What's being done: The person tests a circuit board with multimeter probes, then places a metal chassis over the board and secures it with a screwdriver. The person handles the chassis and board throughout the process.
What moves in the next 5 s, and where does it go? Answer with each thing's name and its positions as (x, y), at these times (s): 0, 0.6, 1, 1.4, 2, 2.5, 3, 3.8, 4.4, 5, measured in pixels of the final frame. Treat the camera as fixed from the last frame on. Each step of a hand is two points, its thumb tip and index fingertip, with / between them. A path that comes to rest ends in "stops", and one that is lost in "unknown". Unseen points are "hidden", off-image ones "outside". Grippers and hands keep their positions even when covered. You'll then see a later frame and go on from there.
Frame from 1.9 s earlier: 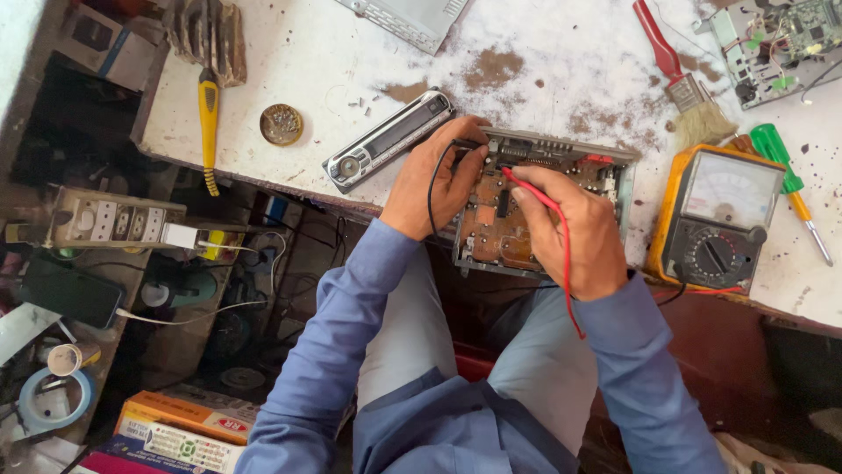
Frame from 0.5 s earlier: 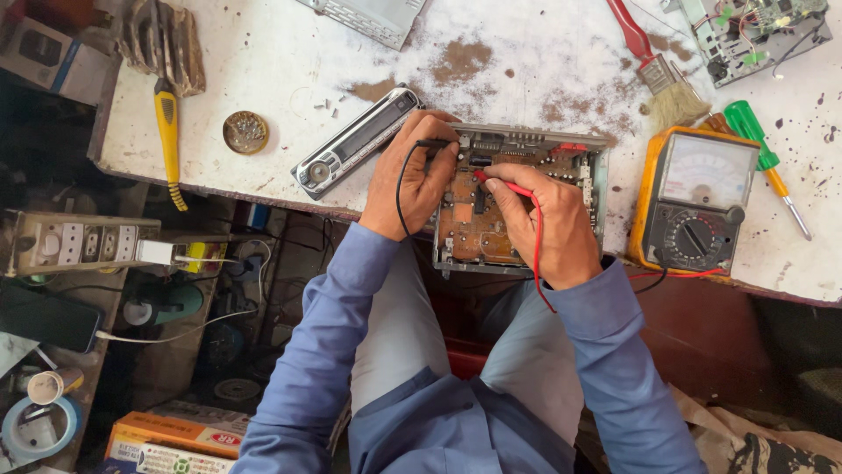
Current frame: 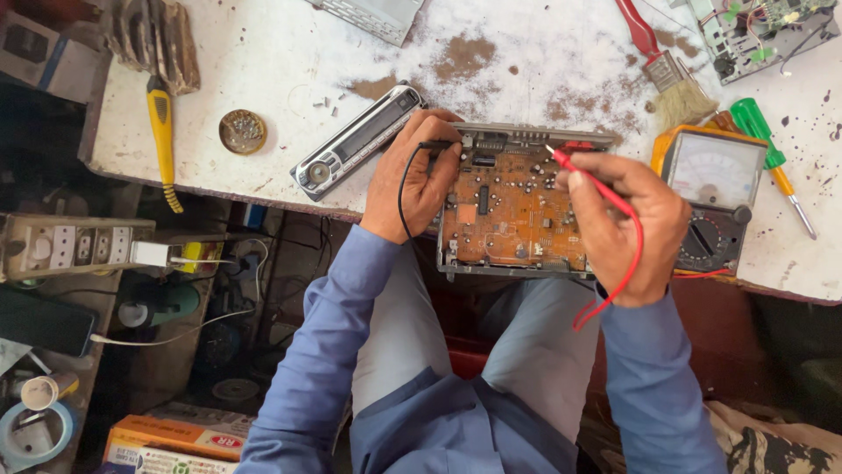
red multimeter probe: (592, 183) (540, 223) (556, 203) (560, 170) (542, 172) (544, 180) (539, 179) (539, 182) (538, 183) (536, 175)
right hand: (582, 178)/(580, 162) (530, 224)/(533, 203) (545, 195)/(547, 178) (541, 167)/(546, 166) (526, 170)/(532, 165) (527, 177)/(531, 177) (524, 179)/(532, 170) (524, 182)/(532, 174) (523, 182)/(529, 177) (521, 172)/(525, 167)

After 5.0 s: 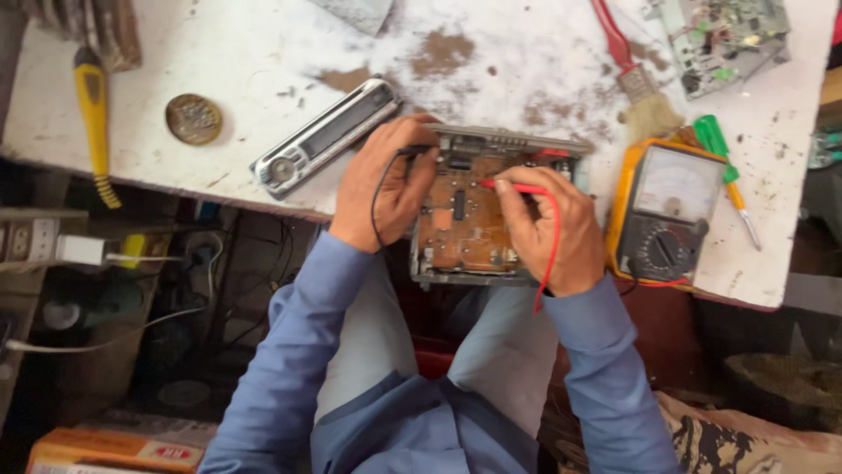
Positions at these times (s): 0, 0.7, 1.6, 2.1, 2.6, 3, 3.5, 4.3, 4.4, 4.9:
red multimeter probe: (518, 188) (527, 181) (532, 187) (531, 187) (529, 186) (528, 187) (523, 188) (551, 276) (550, 270) (616, 252)
right hand: (504, 185)/(507, 178) (513, 177)/(518, 170) (517, 181)/(521, 178) (515, 181)/(520, 178) (513, 181)/(518, 179) (514, 182)/(517, 179) (511, 185)/(516, 181) (539, 261)/(538, 255) (537, 255)/(535, 251) (623, 251)/(607, 247)

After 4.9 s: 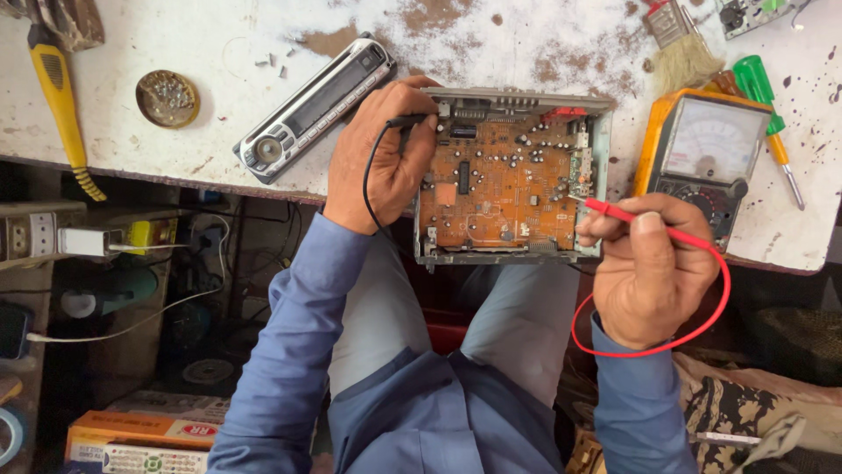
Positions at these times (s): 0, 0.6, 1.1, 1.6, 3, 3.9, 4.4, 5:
red multimeter probe: (639, 222) (553, 230) (529, 182) (517, 152) (509, 157) (520, 160) (513, 157) (511, 158)
right hand: (647, 220)/(629, 217) (541, 221)/(541, 209) (514, 179)/(516, 164) (500, 155)/(507, 154) (488, 161)/(496, 152) stops

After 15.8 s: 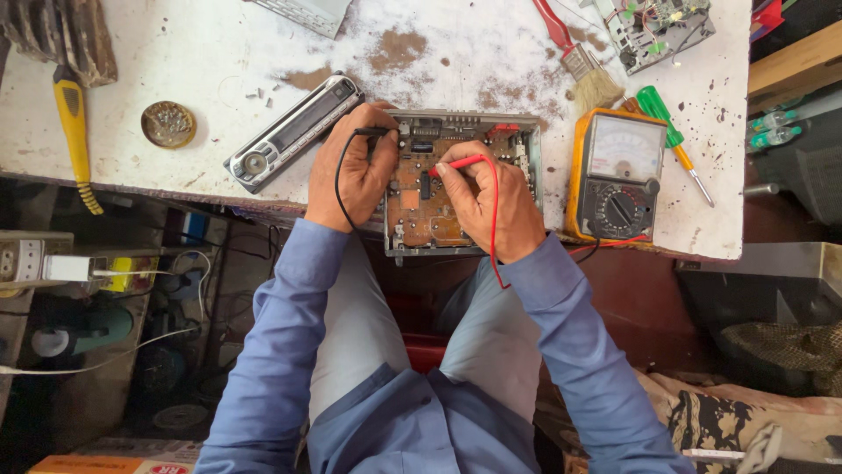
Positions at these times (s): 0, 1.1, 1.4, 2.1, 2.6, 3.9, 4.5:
red multimeter probe: (459, 163) (458, 163) (457, 163) (458, 163) (514, 222) hidden hidden
black multimeter probe: (372, 132) (371, 130) (372, 131) (370, 131) (372, 127) (527, 355) (564, 378)
yellow and black analog multimeter: (617, 178) (617, 178) (617, 178) (617, 178) (617, 178) (612, 168) (711, 262)
left hand: (392, 137)/(388, 126) (391, 136)/(388, 127) (390, 137)/(388, 126) (391, 135)/(388, 126) (391, 133)/(387, 127) (527, 368)/(513, 359) (581, 396)/(578, 384)
right hand: (442, 167)/(450, 164) (441, 167)/(448, 163) (440, 167)/(448, 163) (440, 169)/(449, 164) (494, 221)/(490, 211) (579, 224)/(680, 188) (695, 304)/(753, 269)

